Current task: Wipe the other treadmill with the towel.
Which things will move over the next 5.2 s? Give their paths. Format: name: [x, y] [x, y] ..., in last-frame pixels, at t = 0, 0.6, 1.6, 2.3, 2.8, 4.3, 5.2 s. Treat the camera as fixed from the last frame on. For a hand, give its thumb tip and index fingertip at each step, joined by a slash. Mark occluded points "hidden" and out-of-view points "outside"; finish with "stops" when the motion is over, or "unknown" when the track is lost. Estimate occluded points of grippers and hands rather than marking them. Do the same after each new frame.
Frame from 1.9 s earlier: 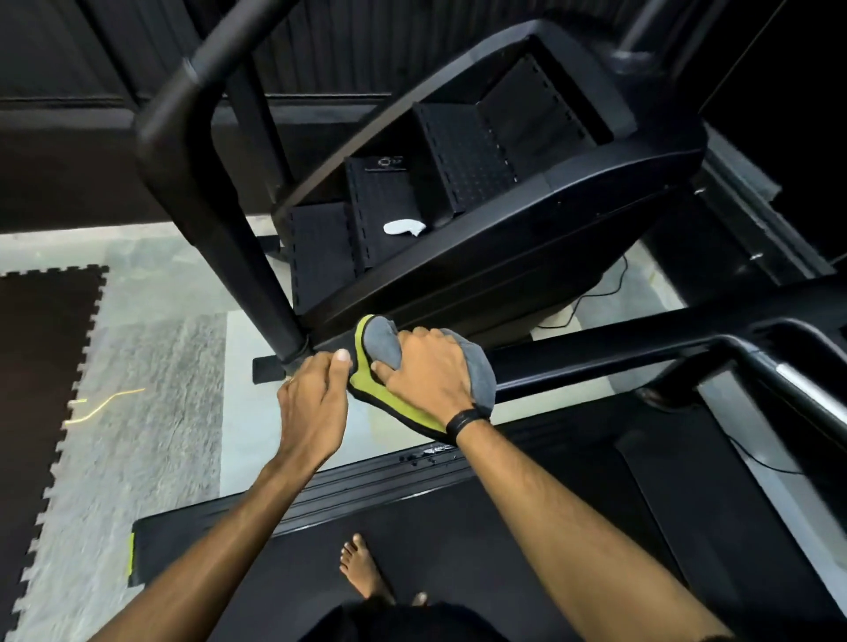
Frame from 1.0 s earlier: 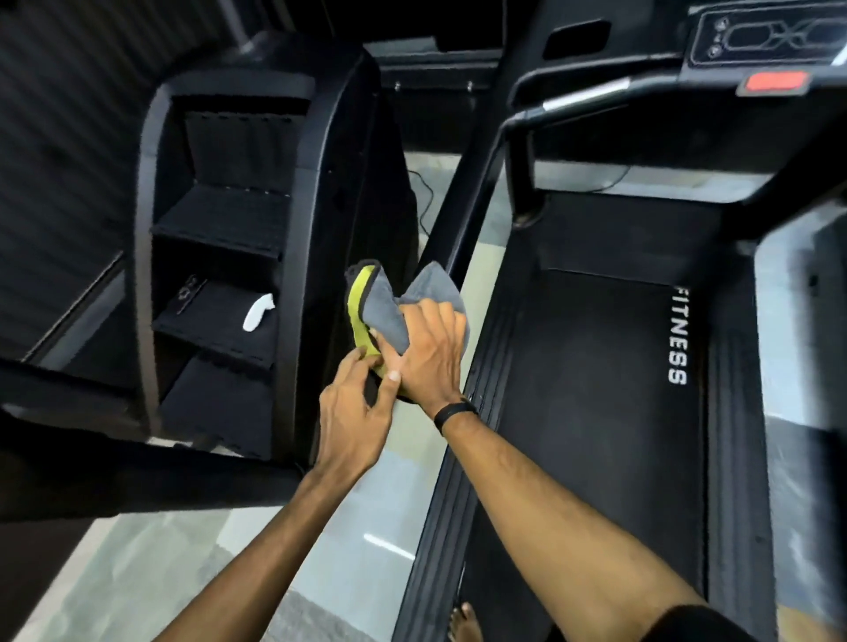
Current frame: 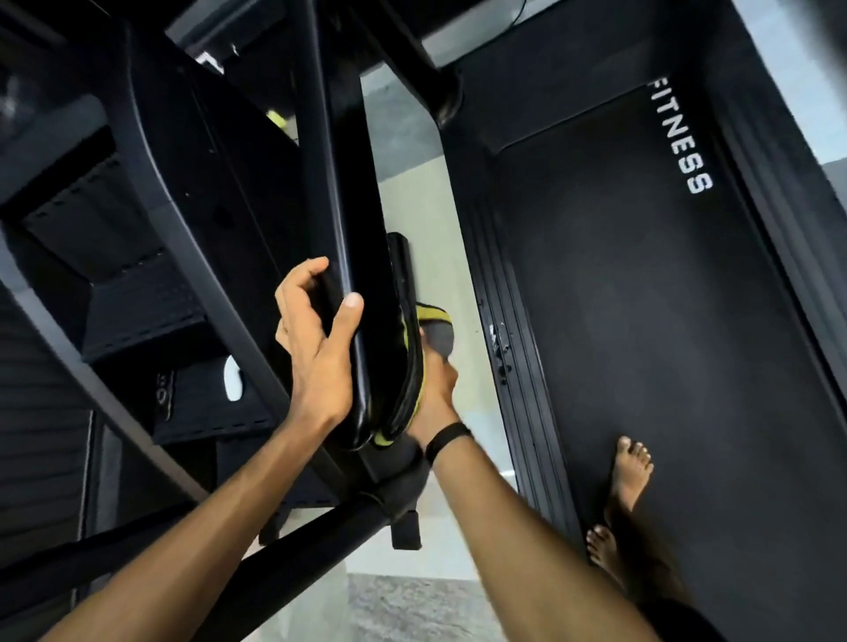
grey and yellow-green towel: [410, 338] [412, 279] [389, 242] [387, 192] [370, 205] [382, 129] [373, 117]
left hand: [354, 296]/[327, 262] [351, 292]/[327, 260] [335, 292]/[323, 262] [339, 293]/[323, 256] [311, 246]/[301, 206] [319, 139]/[300, 116] [305, 34]/[293, 11]
right hand: [412, 332]/[415, 345] [397, 253]/[404, 267] [359, 216]/[376, 235] [376, 181]/[385, 200] [346, 187]/[376, 207] [375, 131]/[377, 154] [360, 100]/[359, 134]

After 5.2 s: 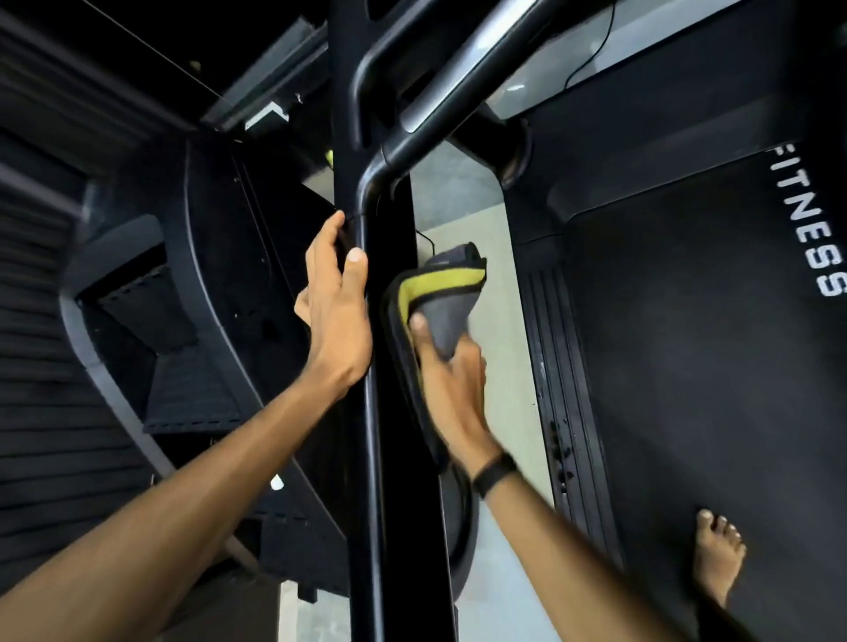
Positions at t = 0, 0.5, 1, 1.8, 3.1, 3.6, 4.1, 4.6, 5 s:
grey and yellow-green towel: [430, 324] [405, 219] [416, 208] [450, 381] [437, 528] outside outside hidden hidden
left hand: [353, 253]/[341, 215] [351, 244]/[339, 214] [361, 250]/[343, 217] [358, 246]/[335, 218] [320, 451]/[332, 453] outside unknown
right hand: [415, 315]/[412, 336] [386, 235]/[404, 229] [415, 194]/[407, 205] [432, 379]/[432, 403] [410, 520]/[414, 530] outside outside unknown

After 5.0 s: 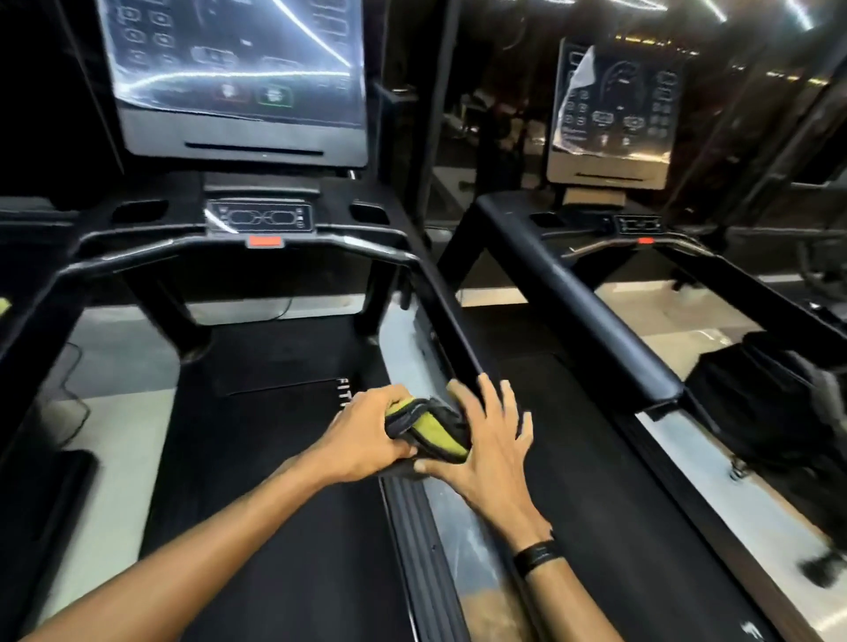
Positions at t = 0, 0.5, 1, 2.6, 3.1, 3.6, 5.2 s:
grey and yellow-green towel: [427, 429] [411, 446] [433, 444] hidden hidden [480, 417] hidden
left hand: [415, 448]/[408, 424] [408, 430]/[398, 409] [424, 422]/[408, 405] unknown
right hand: [409, 467]/[452, 387] [436, 443]/[454, 426] [449, 438]/[459, 429] [467, 366]/[464, 333] unknown

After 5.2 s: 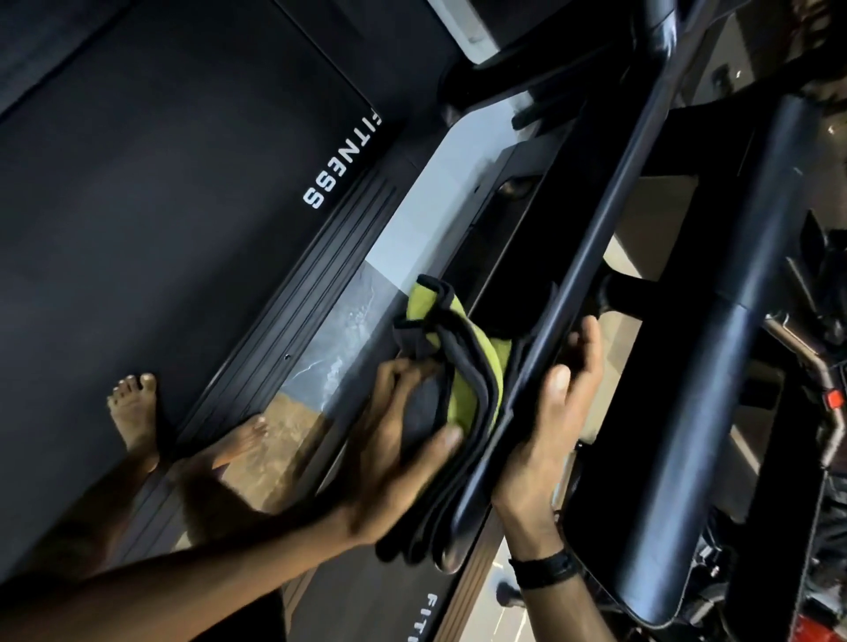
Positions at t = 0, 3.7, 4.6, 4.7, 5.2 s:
grey and yellow-green towel: hidden hidden [721, 109] [791, 90] [661, 214]

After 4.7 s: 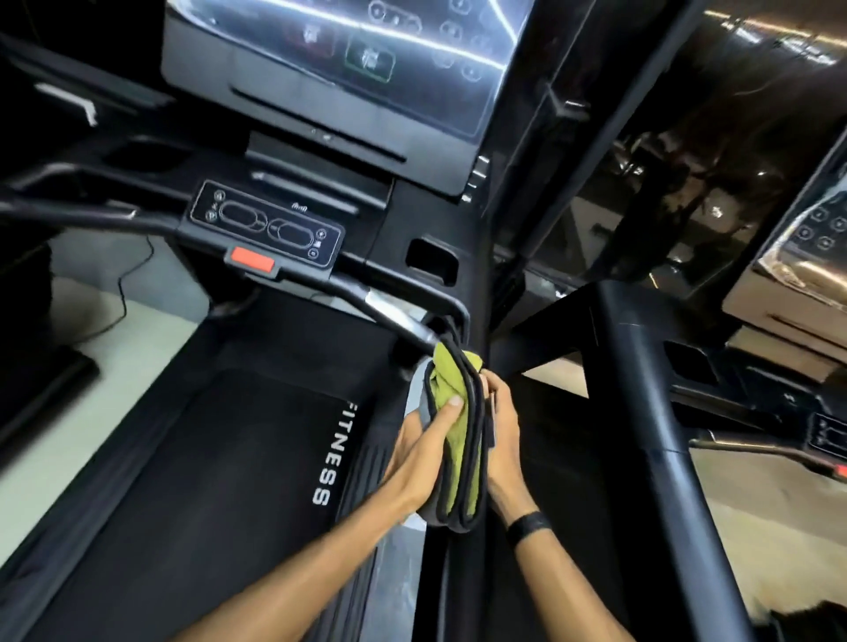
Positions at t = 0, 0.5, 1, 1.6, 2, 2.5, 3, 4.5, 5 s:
grey and yellow-green towel: [454, 434] [480, 474] [481, 417] [473, 438] [459, 439] [428, 409] [354, 411] [171, 69] [223, 86]
left hand: [464, 391]/[475, 400] [437, 440]/[417, 433] [444, 401]/[427, 395] [430, 423]/[413, 439] [452, 418]/[454, 454] [447, 413]/[450, 361] [365, 322]/[426, 319] outside outside
right hand: [473, 385]/[478, 371] [421, 469]/[481, 428] [443, 400]/[468, 363] [439, 442]/[446, 391] [433, 419]/[429, 383] [480, 309]/[447, 298] [387, 390]/[401, 288] outside [288, 62]/[334, 44]

